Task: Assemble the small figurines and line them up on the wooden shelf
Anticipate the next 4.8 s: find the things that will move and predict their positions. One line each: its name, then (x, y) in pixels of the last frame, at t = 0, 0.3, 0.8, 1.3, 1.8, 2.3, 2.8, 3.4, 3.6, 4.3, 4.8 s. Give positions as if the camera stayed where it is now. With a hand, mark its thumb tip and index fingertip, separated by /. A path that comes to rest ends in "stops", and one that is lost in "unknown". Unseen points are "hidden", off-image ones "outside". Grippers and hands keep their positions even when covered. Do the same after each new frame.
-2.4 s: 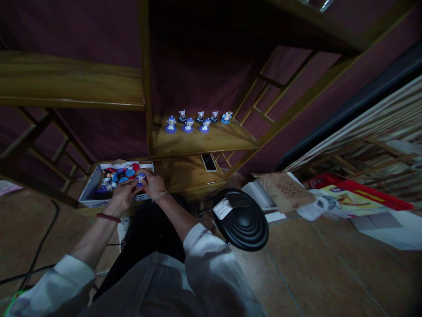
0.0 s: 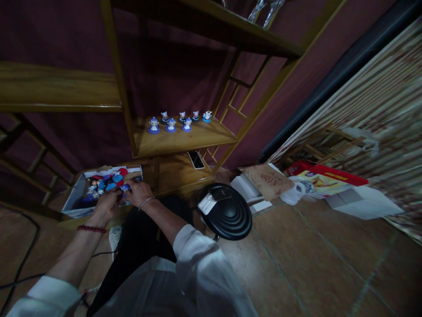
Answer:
small purple and white figurine: (125, 188) (127, 183) (129, 178) (131, 174) (136, 175) (135, 175) (134, 174) (133, 175) (133, 176) (129, 179) (129, 181)
round purple base: (124, 194) (126, 190) (127, 184) (128, 178) (128, 179) (126, 178) (126, 180) (125, 180) (126, 181) (127, 184) (126, 186)
left hand: (124, 192)/(123, 188) (126, 190)/(125, 185) (125, 185)/(126, 180) (126, 182)/(125, 178) (125, 180)/(124, 176) (123, 181)/(123, 177) (122, 181)/(123, 175) (124, 179)/(123, 178) (124, 179)/(123, 179) (124, 181)/(124, 182) (125, 183)/(124, 184)
right hand: (126, 191)/(123, 185) (128, 188)/(125, 181) (128, 182)/(128, 175) (131, 179)/(130, 173) (134, 178)/(131, 172) (132, 178)/(131, 171) (130, 177)/(130, 172) (131, 179)/(129, 174) (131, 179)/(129, 174) (129, 181)/(124, 177) (127, 183)/(123, 179)

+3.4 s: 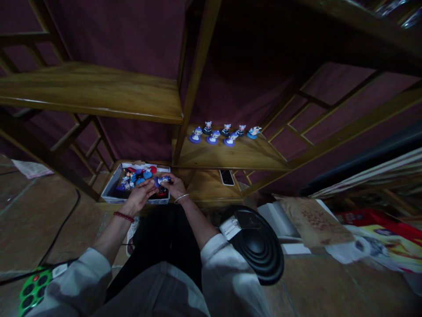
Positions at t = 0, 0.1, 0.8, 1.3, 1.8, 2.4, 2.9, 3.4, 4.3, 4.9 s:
small purple and white figurine: (164, 180) (164, 180) (161, 183) (160, 185) (162, 183) (163, 183) (162, 184) (160, 183) (155, 180) (155, 181)
right hand: (162, 184)/(161, 178) (162, 184)/(161, 178) (159, 185)/(156, 180) (158, 187)/(155, 182) (159, 187)/(158, 182) (159, 185)/(160, 183) (158, 186)/(157, 182) (158, 186)/(154, 181) (156, 184)/(154, 176) (154, 189)/(154, 176)

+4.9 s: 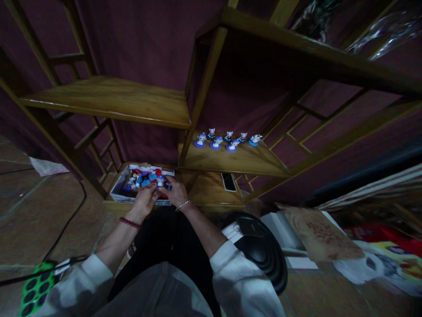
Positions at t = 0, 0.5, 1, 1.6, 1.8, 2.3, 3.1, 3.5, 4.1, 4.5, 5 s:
small purple and white figurine: (161, 181) (167, 185) (181, 192) (213, 190) (221, 185) (242, 173) (254, 151) (252, 147) stops
round purple base: (160, 187) (165, 191) (180, 196) (211, 195) (219, 190) (239, 176) (253, 155) (251, 151) stops
left hand: (157, 185)/(157, 183) (164, 189)/(162, 188) (181, 198)/(179, 193) (211, 198)/(213, 192) (219, 195)/(220, 188) (235, 182)/(243, 174) (255, 169)/(257, 162) (256, 165)/(256, 157) (256, 164)/(253, 158) stops
right hand: (160, 188)/(161, 176) (167, 194)/(166, 185) (182, 201)/(181, 188) (215, 202)/(216, 186) (224, 198)/(225, 182) (243, 183)/(245, 169) (254, 158)/(256, 150) (252, 154)/(255, 146) (249, 153)/(251, 146) (249, 154)/(250, 146) unknown

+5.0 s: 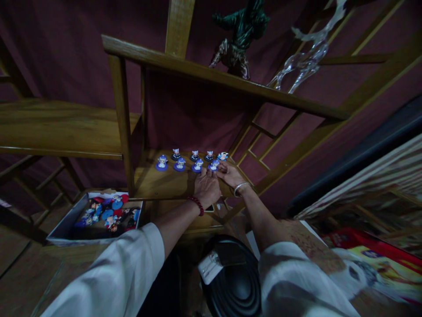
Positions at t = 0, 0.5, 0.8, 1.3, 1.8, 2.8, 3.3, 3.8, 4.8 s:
left hand: (219, 185)/(215, 178) (217, 184)/(215, 180) (216, 184)/(217, 180) (216, 192)/(221, 189) (197, 221)/(201, 222) (119, 226)/(124, 221) (118, 225)/(120, 223) (118, 225)/(122, 224) unknown

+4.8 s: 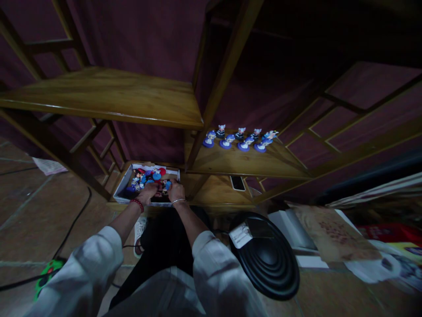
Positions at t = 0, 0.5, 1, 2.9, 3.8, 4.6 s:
round purple base: hidden hidden hidden (144, 191) hidden (153, 194)
right hand: (171, 185)/(169, 182) (167, 189)/(164, 187) (163, 193)/(162, 193) (166, 191)/(163, 192) (168, 190)/(166, 192) (164, 190)/(161, 189)

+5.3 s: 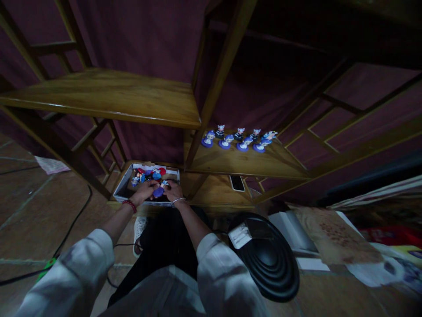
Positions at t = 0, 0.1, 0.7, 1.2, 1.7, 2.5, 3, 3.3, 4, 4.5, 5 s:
left hand: (161, 185)/(162, 186) (158, 185)/(160, 186) (156, 189)/(160, 184) (156, 188)/(160, 182) (158, 186)/(159, 180) (158, 183)/(159, 180) (158, 184)/(159, 178) (158, 184)/(160, 178) (161, 186)/(155, 184) (158, 183)/(158, 181) (156, 187)/(159, 180)

